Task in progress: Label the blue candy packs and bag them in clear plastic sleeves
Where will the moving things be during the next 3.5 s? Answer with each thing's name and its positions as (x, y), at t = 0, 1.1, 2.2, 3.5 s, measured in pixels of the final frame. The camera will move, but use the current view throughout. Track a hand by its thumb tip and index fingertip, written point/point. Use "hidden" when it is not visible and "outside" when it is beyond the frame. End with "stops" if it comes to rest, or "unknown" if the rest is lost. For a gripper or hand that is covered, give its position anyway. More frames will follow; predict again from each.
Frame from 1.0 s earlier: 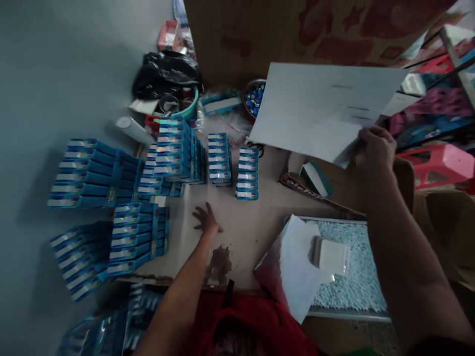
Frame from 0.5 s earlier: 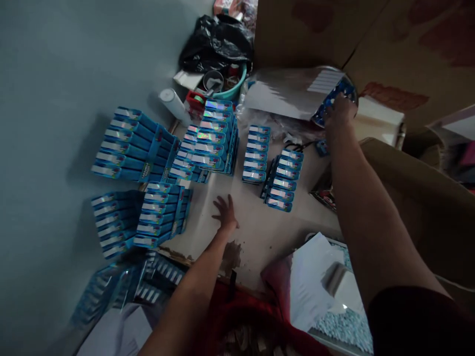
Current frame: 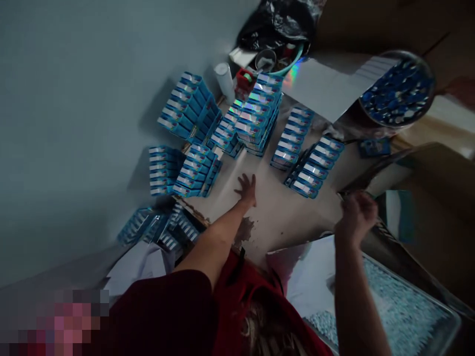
small white box: (353, 296) (353, 296) (346, 289) (348, 259)
left hand: (257, 208)/(253, 175) (260, 205)/(266, 206) (304, 262)/(301, 259) unknown

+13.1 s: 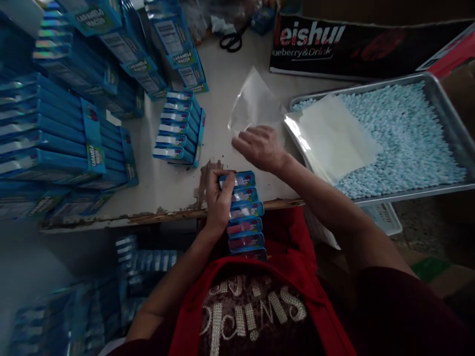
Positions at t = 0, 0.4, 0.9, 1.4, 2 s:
clear plastic sleeve: (255, 107) (255, 145) (249, 146) (236, 137) (242, 150)
left hand: (230, 177)/(231, 176) (233, 173)/(226, 166) (225, 158)/(227, 165) (223, 153)/(225, 156) (229, 172)/(226, 178)
right hand: (235, 142)/(233, 150) (236, 167)/(234, 166) (233, 166)/(236, 160) (236, 161)/(235, 141) (262, 175)/(264, 177)

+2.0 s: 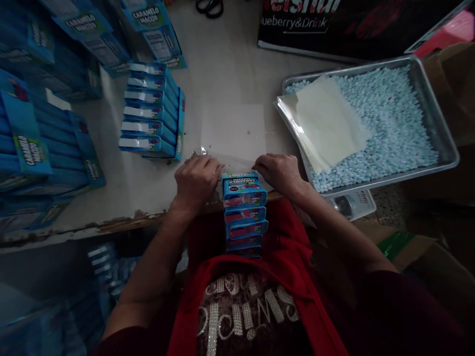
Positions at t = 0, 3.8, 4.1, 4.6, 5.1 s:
bundle of blue candy packs: (244, 211) (244, 199) (242, 159) (240, 134) (236, 120)
clear plastic sleeve: (233, 138) (249, 139) (242, 130) (242, 122) (238, 107)
right hand: (256, 166)/(258, 169) (269, 234)/(264, 191) (266, 200)/(265, 147) (243, 181)/(251, 143) (248, 163)/(251, 141)

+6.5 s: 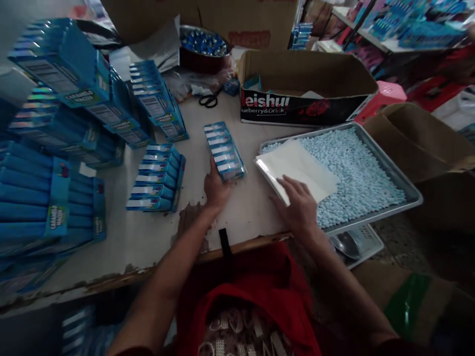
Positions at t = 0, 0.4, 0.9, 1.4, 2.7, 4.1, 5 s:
bundle of blue candy packs: (223, 151) (228, 110) stops
bundle of blue candy packs: (157, 178) (157, 178) (157, 178) (155, 179) (220, 264) (209, 263) (209, 263)
clear plastic sleeve: (225, 147) (227, 104) stops
clear plastic sleeve: hidden hidden hidden (287, 179) (194, 194) (206, 164) (204, 187)
left hand: (231, 178)/(212, 155) (235, 132)/(221, 112) (210, 167)/(194, 142) (177, 201)/(120, 194) (196, 326)/(209, 284) (231, 185)/(219, 185) (197, 208)/(194, 212)
right hand: (269, 195)/(271, 179) (280, 193)/(277, 186) (284, 190)/(283, 192) (292, 171)/(300, 176) (210, 216)/(207, 218) (222, 188)/(220, 183) (232, 206)/(233, 212)

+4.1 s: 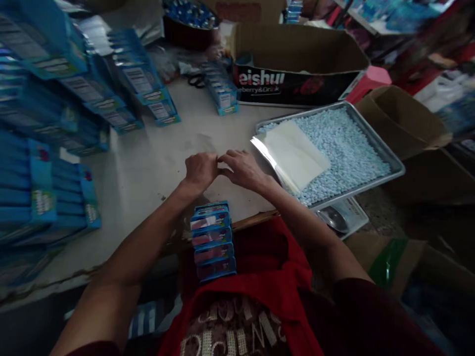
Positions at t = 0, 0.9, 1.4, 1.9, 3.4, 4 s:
clear plastic sleeve: (204, 143) (203, 169) (200, 173) (204, 171) (190, 189) (190, 193)
left hand: (231, 166)/(218, 166) (197, 190)/(195, 195) (190, 198)/(192, 201) (190, 203)/(194, 202) (176, 232)/(179, 230) (179, 244)/(182, 241)
right hand: (222, 168)/(219, 163) (232, 187)/(234, 192) (233, 193)/(230, 196) (232, 199)/(231, 202) (227, 221)/(216, 221) (227, 226)/(219, 225)

